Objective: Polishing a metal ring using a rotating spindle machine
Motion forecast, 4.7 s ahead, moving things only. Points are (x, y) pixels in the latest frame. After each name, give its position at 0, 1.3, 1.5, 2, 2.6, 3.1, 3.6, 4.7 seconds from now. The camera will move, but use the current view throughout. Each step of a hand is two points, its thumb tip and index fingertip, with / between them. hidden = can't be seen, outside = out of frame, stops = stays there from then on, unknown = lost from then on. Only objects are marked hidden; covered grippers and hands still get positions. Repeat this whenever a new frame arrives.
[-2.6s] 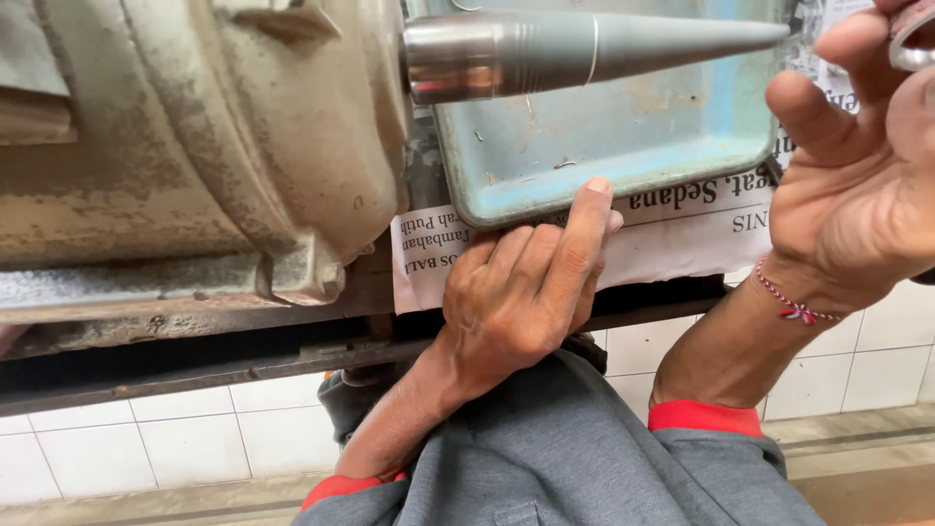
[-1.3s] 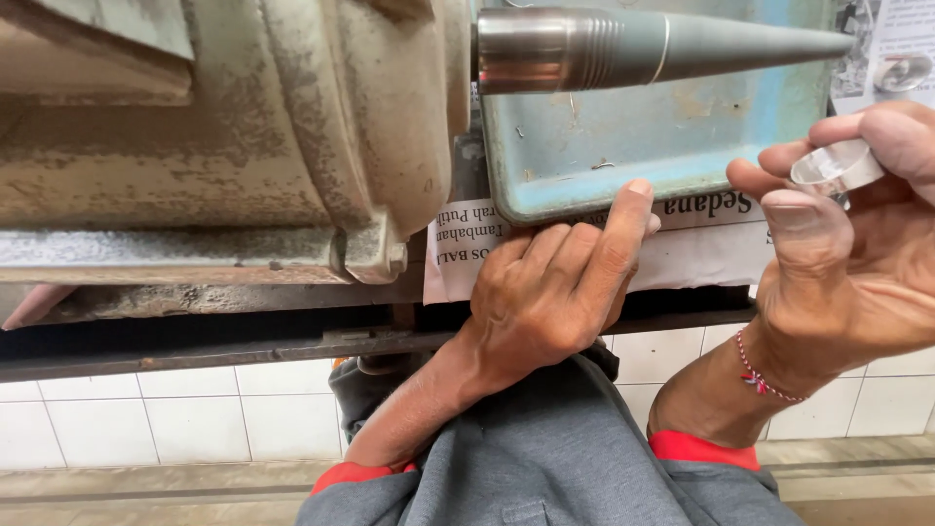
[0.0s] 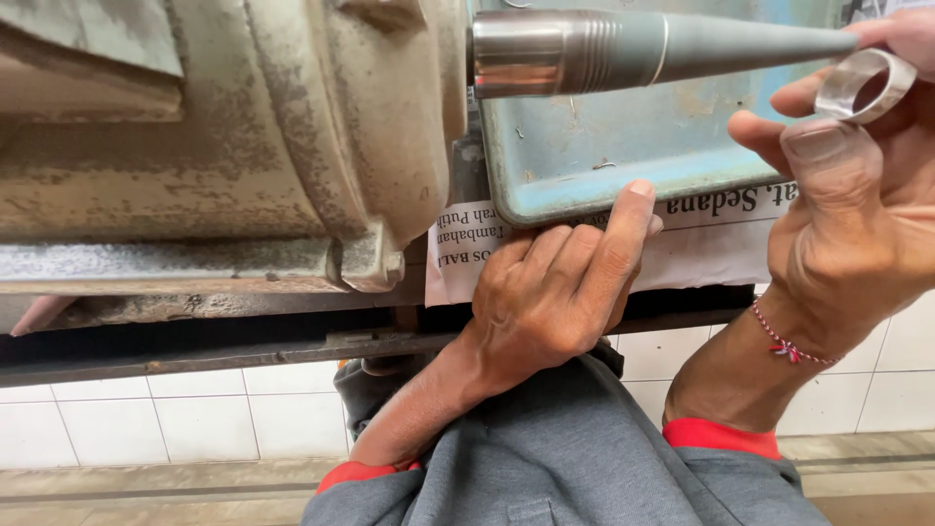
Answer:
silver metal ring: (865, 86) (833, 48) (833, 45) (844, 45) (840, 36) (837, 48) (840, 37) (836, 37)
left hand: (657, 224)/(640, 183) (648, 218)/(639, 178) (636, 220)/(628, 178) (639, 220)/(626, 182) (632, 221)/(627, 176) (643, 212)/(627, 176) (642, 216)/(628, 178) (625, 224)/(631, 177)
right hand: (812, 118)/(871, 37) (794, 65)/(811, 23) (794, 66)/(825, 5) (801, 72)/(816, 14) (808, 62)/(803, 30) (810, 85)/(783, 122) (825, 64)/(788, 88) (816, 53)/(835, 11)

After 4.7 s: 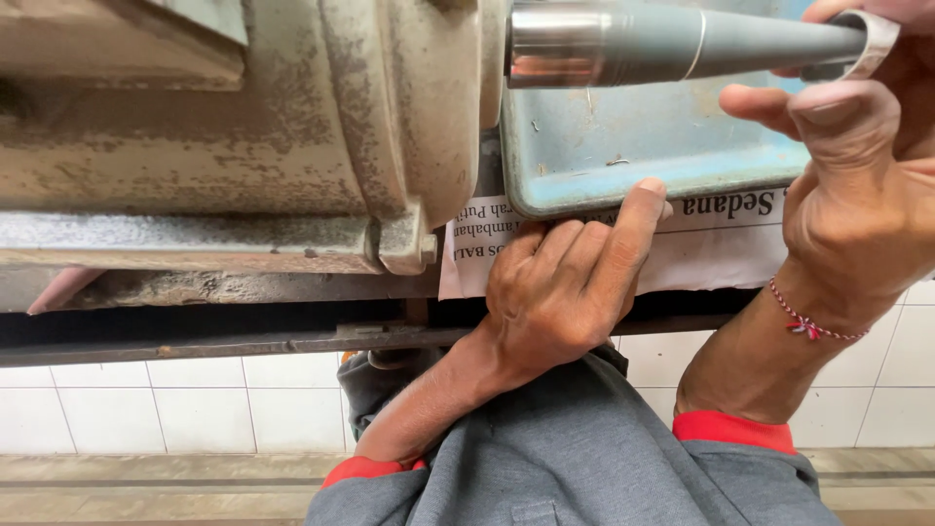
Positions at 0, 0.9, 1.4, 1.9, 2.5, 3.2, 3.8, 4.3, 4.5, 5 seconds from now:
silver metal ring: (859, 47) (840, 44) (846, 55) outside (813, 181) (781, 182) (905, 62) (860, 36) (832, 38) (829, 46)
left hand: (642, 226)/(649, 180) (657, 222)/(653, 182) (661, 221)/(655, 181) (668, 238)/(664, 204) (739, 254)/(760, 176) (746, 223)/(765, 168) (671, 273)/(699, 247) stops
right hand: (840, 62)/(859, 21) (832, 47)/(847, 16) (819, 60)/(862, 20) (923, 77)/outside (800, 196)/(869, 168) (794, 185)/(824, 143) (860, 88)/outside (790, 41)/(870, 25) (781, 38)/(866, 16) (797, 47)/(867, 34)

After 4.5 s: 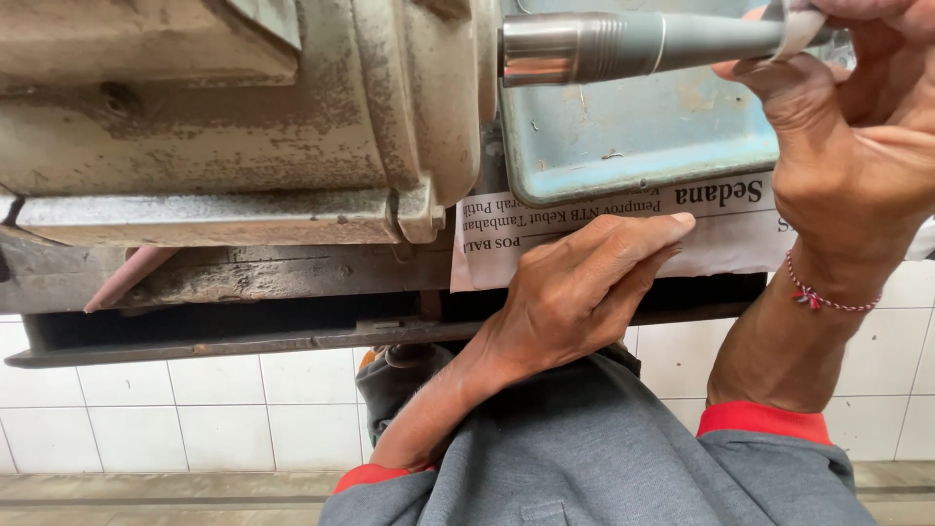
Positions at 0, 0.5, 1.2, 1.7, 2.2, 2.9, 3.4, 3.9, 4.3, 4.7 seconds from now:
silver metal ring: (790, 32) (789, 39) (798, 39) (794, 44) (789, 45) (791, 43) (789, 49) (796, 41) (791, 49) (849, 37)
right hand: (747, 35)/(817, 11) (761, 42)/(820, 26) (760, 38)/(818, 28) (755, 44)/(823, 28) (753, 48)/(818, 31) (766, 41)/(827, 29) (764, 48)/(808, 38) (758, 41)/(802, 46) (757, 45)/(804, 43) (808, 51)/(787, 59)

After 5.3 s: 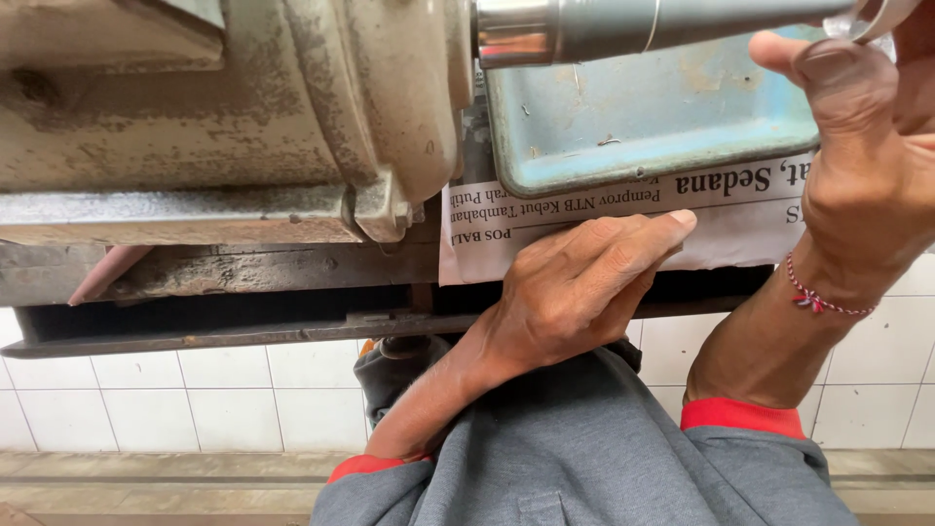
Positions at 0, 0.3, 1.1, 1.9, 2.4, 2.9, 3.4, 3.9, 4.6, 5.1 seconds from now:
silver metal ring: (874, 18) (835, 29) (829, 27) (833, 35) (791, 75) (745, 119) (694, 168) (694, 163) (825, 42) (766, 36)
left hand: (659, 245)/(680, 222) (654, 245)/(680, 220) (655, 246)/(682, 225) (646, 244)/(681, 225) (670, 246)/(711, 228) (737, 267)/(760, 221) (641, 228)/(645, 155) (649, 192)/(674, 120) (718, 148)/(724, 67) (736, 116)/(745, 40)
right hand: (826, 34)/(799, 43) (799, 37)/(819, 32) (804, 35)/(779, 54) (804, 48)/(773, 67) unknown

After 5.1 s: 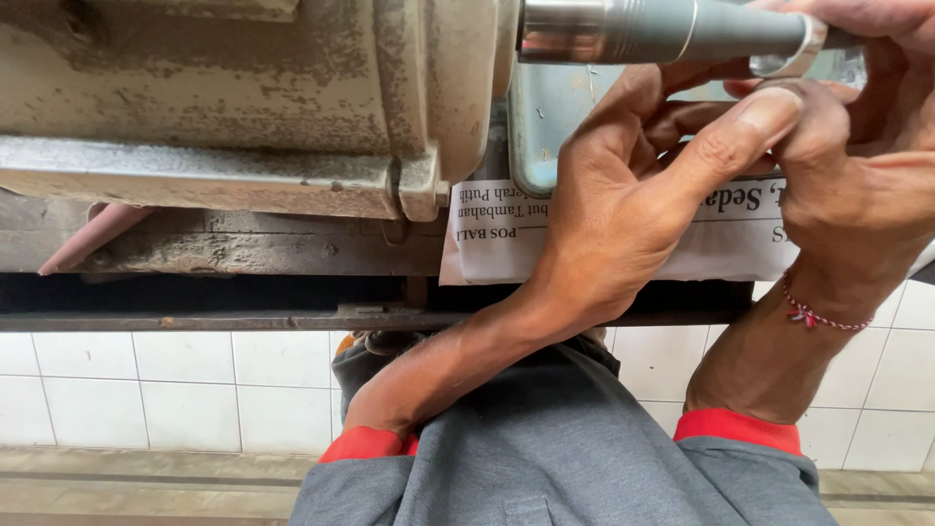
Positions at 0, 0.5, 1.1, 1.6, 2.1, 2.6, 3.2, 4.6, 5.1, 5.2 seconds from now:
silver metal ring: (793, 47) (783, 40) (779, 46) stops
left hand: (769, 115)/(776, 48) (772, 90)/(768, 37) (761, 97)/(724, 99) (752, 90)/(754, 59) (755, 92)/(754, 46) (759, 98)/(763, 53) (752, 103)/(763, 53) (738, 110)/(744, 59) (741, 106)/(737, 55) (742, 106)/(735, 58)
right hand: (815, 91)/(821, 22) (807, 66)/(814, 14) (800, 61)/(813, 17) (781, 59)/(808, 20) (796, 60)/(811, 22) (814, 63)/(816, 27) (803, 69)/(817, 67) (761, 97)/(822, 113) (805, 69)/(771, 93) (790, 76)/(757, 130)

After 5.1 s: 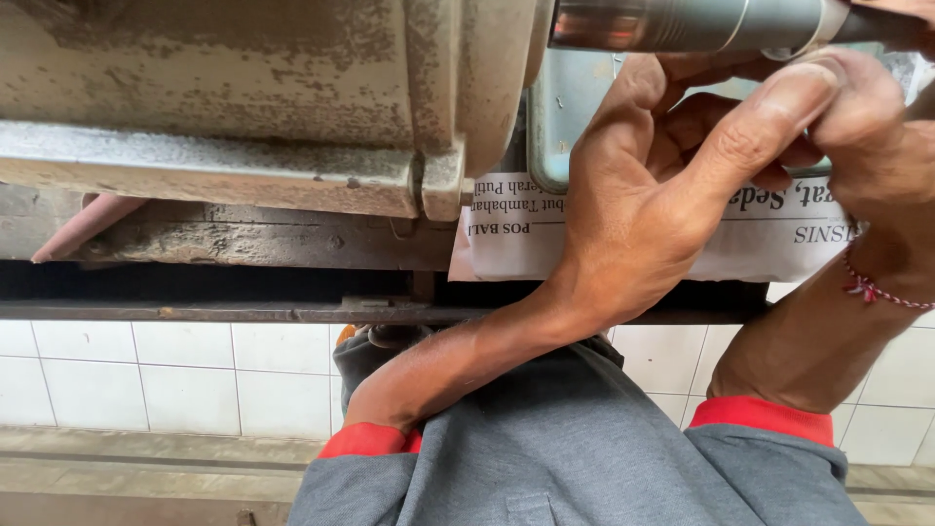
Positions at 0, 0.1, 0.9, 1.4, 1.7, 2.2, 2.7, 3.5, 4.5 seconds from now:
silver metal ring: (818, 28) (819, 30) (815, 36) (822, 35) (852, 39) (927, 101) (898, 124) (880, 118) (877, 62)
left hand: (795, 101)/(783, 44) (796, 100)/(781, 47) (786, 92)/(785, 57) (799, 89)/(805, 61) (818, 106)/(783, 66) (862, 170)/(851, 93) (856, 173)/(852, 93) (852, 177)/(851, 99) (831, 128)/(826, 73)
right hand: (844, 61)/(803, 85) (828, 67)/(786, 125) (815, 56)/(785, 137) (775, 100)/(815, 164) (845, 43)/(825, 113) outside/(909, 79) outside/(877, 96) (874, 136)/(855, 119) (879, 96)/(827, 103)

